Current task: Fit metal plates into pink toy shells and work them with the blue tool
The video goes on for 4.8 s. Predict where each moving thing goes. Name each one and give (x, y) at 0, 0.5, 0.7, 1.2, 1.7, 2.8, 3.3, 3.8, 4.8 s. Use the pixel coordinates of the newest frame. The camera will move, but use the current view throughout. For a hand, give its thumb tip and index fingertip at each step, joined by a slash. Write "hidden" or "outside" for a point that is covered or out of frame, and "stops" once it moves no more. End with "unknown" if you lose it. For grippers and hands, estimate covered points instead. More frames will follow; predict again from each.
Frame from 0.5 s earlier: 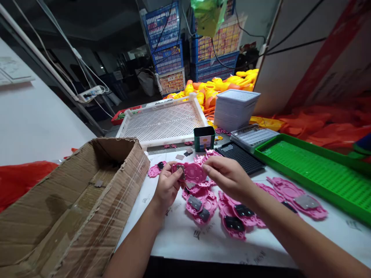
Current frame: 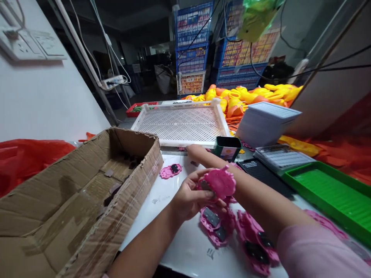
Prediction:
pink toy shell with grey metal plate: (217, 184) (197, 172) (187, 169) (217, 193) (215, 193) (224, 204) (220, 205) (210, 204) (274, 219)
pink toy shell with black metal plate: (170, 171) (170, 171) (170, 171) (170, 171) (170, 171) (170, 171) (170, 171) (170, 171) (183, 168)
left hand: (217, 195)/(214, 170) (206, 180)/(197, 170) (199, 175)/(188, 164) (232, 206)/(218, 184) (230, 207)/(219, 186) (220, 186)/(222, 199) (217, 185)/(217, 195) (211, 183)/(207, 189) (197, 169)/(193, 163)
right hand: (181, 150)/(184, 152) (182, 151)/(185, 154) (197, 158)/(196, 163) (227, 182)/(222, 185) (225, 193)/(214, 196) (229, 192)/(230, 187) (223, 193)/(226, 191) (230, 206)/(228, 196) (286, 240)/(275, 224)

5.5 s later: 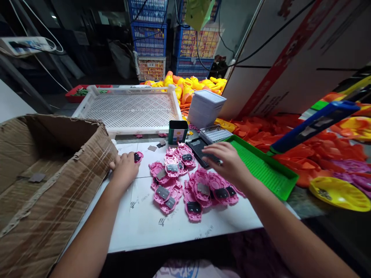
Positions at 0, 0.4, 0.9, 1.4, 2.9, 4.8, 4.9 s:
pink toy shell with black metal plate: (136, 158) (141, 152) (142, 152) (140, 157) (160, 169) (132, 154) (132, 154)
left hand: (137, 162)/(134, 158) (143, 159)/(136, 144) (144, 159)/(137, 144) (154, 160)/(145, 156) (160, 166)/(150, 162) (130, 152)/(125, 156) (130, 152)/(126, 156)
right hand: (202, 158)/(201, 154) (197, 129)/(195, 130) (194, 129)/(191, 127) (188, 142)/(190, 136) (171, 168)/(174, 171) unknown

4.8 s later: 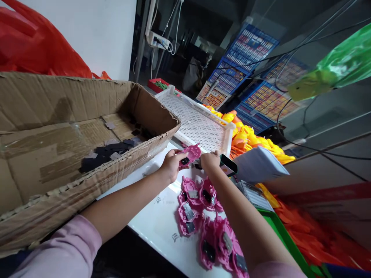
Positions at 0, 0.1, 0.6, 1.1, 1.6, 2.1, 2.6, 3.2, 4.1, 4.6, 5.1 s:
pink toy shell with black metal plate: (190, 156) (190, 156) (190, 158) (191, 159) (189, 157) (199, 171) (212, 193) (217, 205) (219, 213) (217, 214) (215, 213)
left hand: (189, 153)/(181, 153) (190, 154)/(182, 153) (191, 155)/(182, 154) (190, 157)/(183, 155) (189, 154)/(180, 153) (208, 174)/(201, 163) (221, 199)/(216, 183) (223, 213)/(218, 192) (232, 200)/(221, 198) (227, 197)/(215, 204) (232, 203)/(217, 201)

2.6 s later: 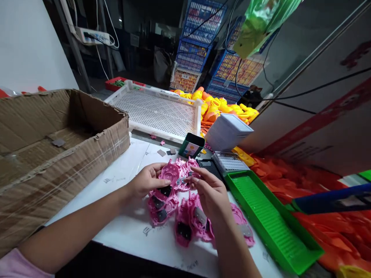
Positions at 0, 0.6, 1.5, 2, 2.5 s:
pink toy shell with black metal plate: (169, 180) (173, 189) (171, 198) (168, 199) (167, 200)
left hand: (173, 183)/(175, 168) (179, 196)/(177, 176) (176, 182)/(178, 181) (174, 180)/(171, 189) (176, 184)/(173, 186)
right hand: (192, 179)/(191, 170) (184, 183)/(181, 184) (180, 183)/(177, 182) (176, 188)/(174, 185) (175, 187)/(175, 186)

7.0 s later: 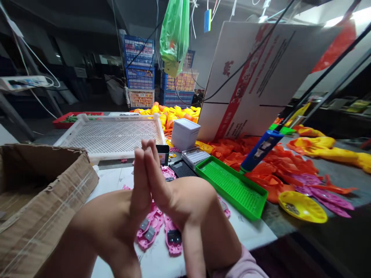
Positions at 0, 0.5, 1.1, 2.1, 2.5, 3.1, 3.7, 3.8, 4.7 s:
right hand: outside/(123, 151) (256, 140)/(204, 104) (226, 137)/(202, 133) (212, 135)/(194, 134) (211, 135)/(193, 133) (213, 133)/(193, 131) (215, 132)/(193, 133) (219, 130)/(196, 130) outside/(323, 250)

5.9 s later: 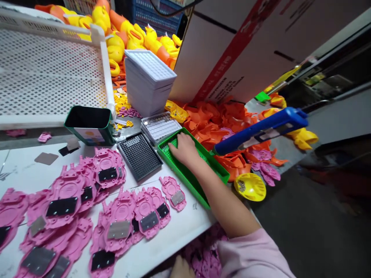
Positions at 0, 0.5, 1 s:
right hand: (170, 143)/(175, 139) (168, 149)/(162, 147) (164, 150)/(160, 152)

